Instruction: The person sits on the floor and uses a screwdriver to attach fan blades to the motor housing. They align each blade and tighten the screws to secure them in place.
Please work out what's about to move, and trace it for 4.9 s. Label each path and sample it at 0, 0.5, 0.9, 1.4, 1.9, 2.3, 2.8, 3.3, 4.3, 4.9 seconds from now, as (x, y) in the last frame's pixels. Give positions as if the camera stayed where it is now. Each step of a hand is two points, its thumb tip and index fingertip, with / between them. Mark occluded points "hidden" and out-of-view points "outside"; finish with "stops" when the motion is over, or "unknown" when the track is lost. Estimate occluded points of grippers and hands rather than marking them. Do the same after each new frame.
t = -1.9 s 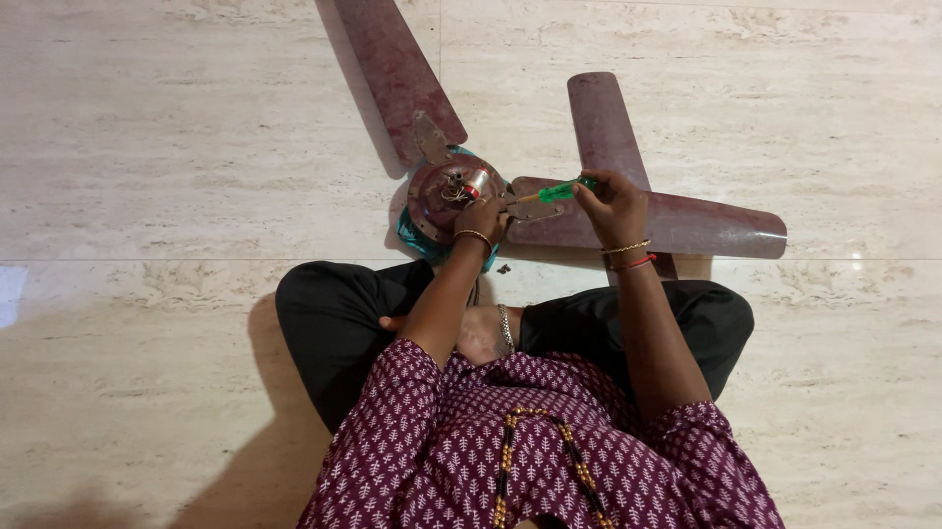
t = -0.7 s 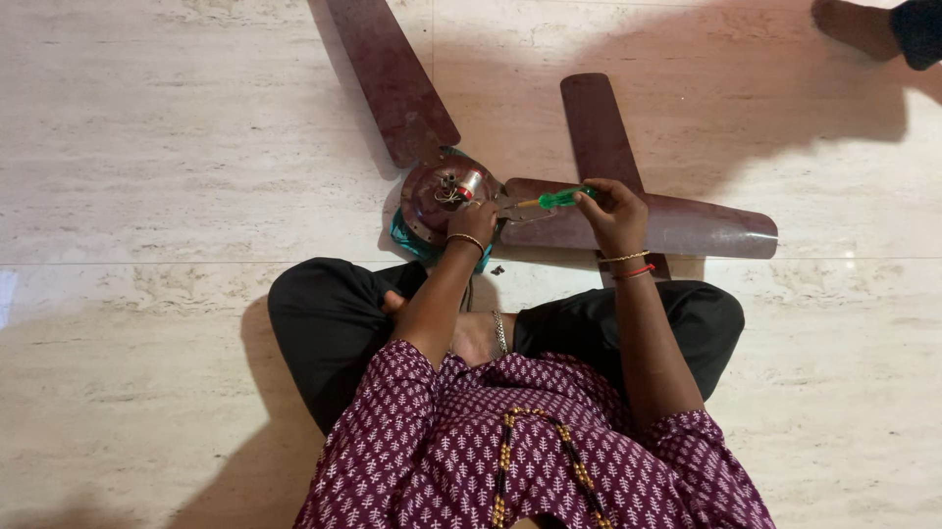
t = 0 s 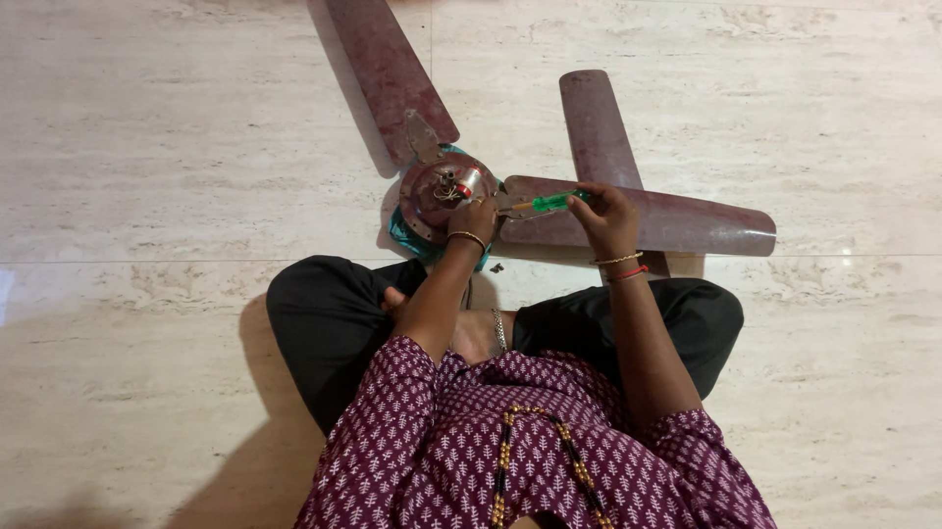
green-handled screwdriver: (549, 203) (547, 197) (547, 197) (558, 207) (571, 216) (575, 213) (569, 216) (568, 217) (574, 178) (552, 187)
right hand: (570, 198)/(578, 187) (567, 191)/(577, 178) (565, 192)/(576, 179) (579, 204)/(588, 192) (600, 216)/(609, 202) (602, 214)/(612, 200) (598, 217)/(608, 203) (594, 218)/(604, 202) (604, 174)/(618, 160) (573, 177)/(586, 160)

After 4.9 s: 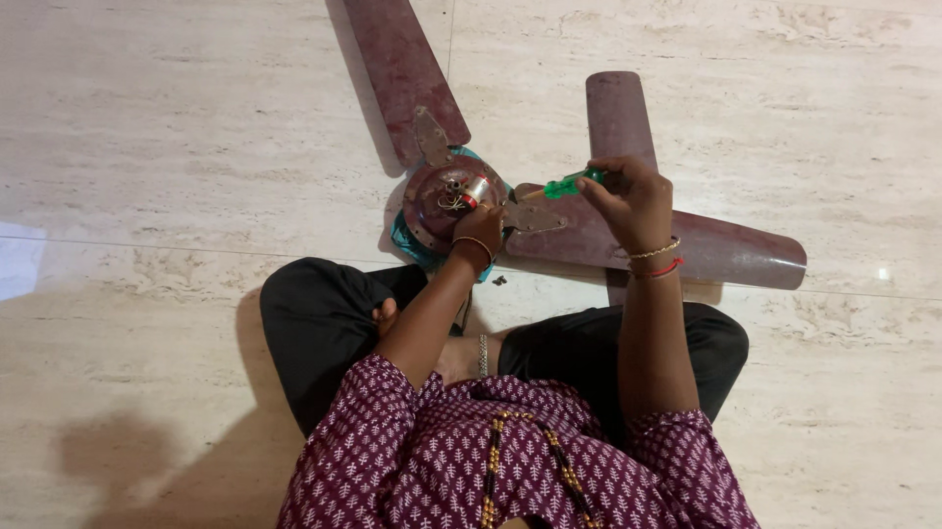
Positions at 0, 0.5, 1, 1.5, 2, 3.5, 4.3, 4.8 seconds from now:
green-handled screwdriver: (559, 188) (566, 191) (554, 193) (552, 196) (553, 199) (551, 198) (542, 200) (539, 202)
right hand: (581, 180)/(595, 163) (589, 186)/(604, 169) (574, 189)/(589, 173) (572, 191)/(586, 176) (571, 193)/(585, 178) (568, 194)/(582, 178) (559, 196)/(571, 182) (555, 197)/(567, 184)

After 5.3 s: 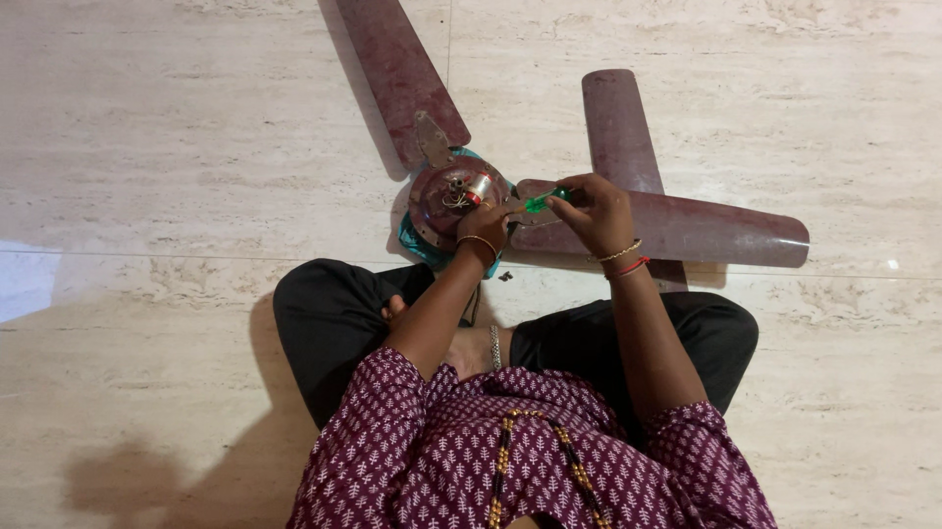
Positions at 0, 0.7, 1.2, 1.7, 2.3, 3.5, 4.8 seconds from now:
green-handled screwdriver: (536, 204) (535, 200) (536, 203) (687, 247) (745, 247) (545, 257) (554, 210)
left hand: (507, 218)/(508, 214) (511, 221)/(512, 215) (516, 221)/(514, 214) (520, 221)/(511, 209) (289, 355)/(276, 356) (337, 378)/(326, 368) (488, 232)/(486, 224)
right hand: (551, 198)/(561, 184) (536, 189)/(555, 177) (536, 208)/(548, 188) (707, 255)/(732, 240) (773, 270)/(802, 258) (563, 277)/(573, 255) (561, 216)/(573, 201)

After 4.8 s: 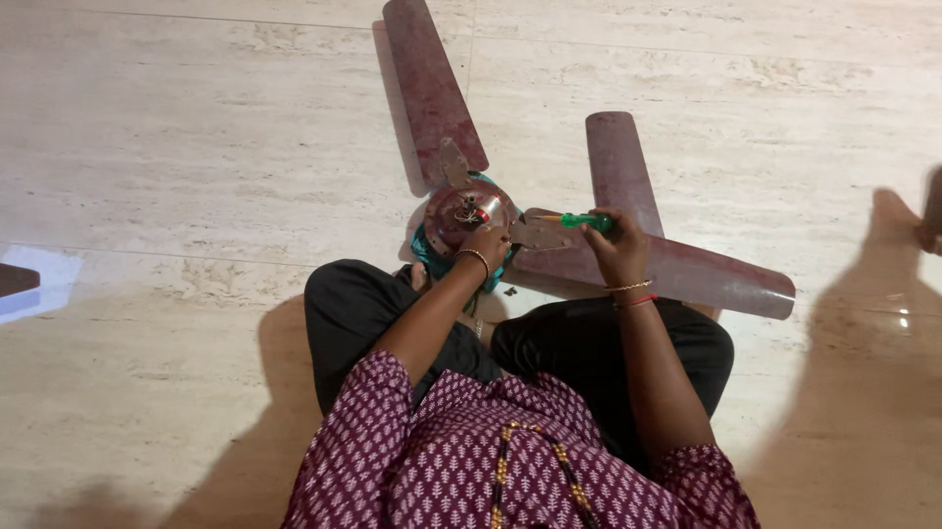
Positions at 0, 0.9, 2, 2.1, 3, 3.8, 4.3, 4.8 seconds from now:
green-handled screwdriver: (574, 220) (555, 233) (569, 233) (569, 234) (563, 213) (542, 215) stops
right hand: (580, 226)/(592, 212) (561, 238)/(573, 223) (575, 240)/(588, 225) (576, 240)/(589, 225) (568, 220)/(579, 204) (541, 221)/(551, 202) stops

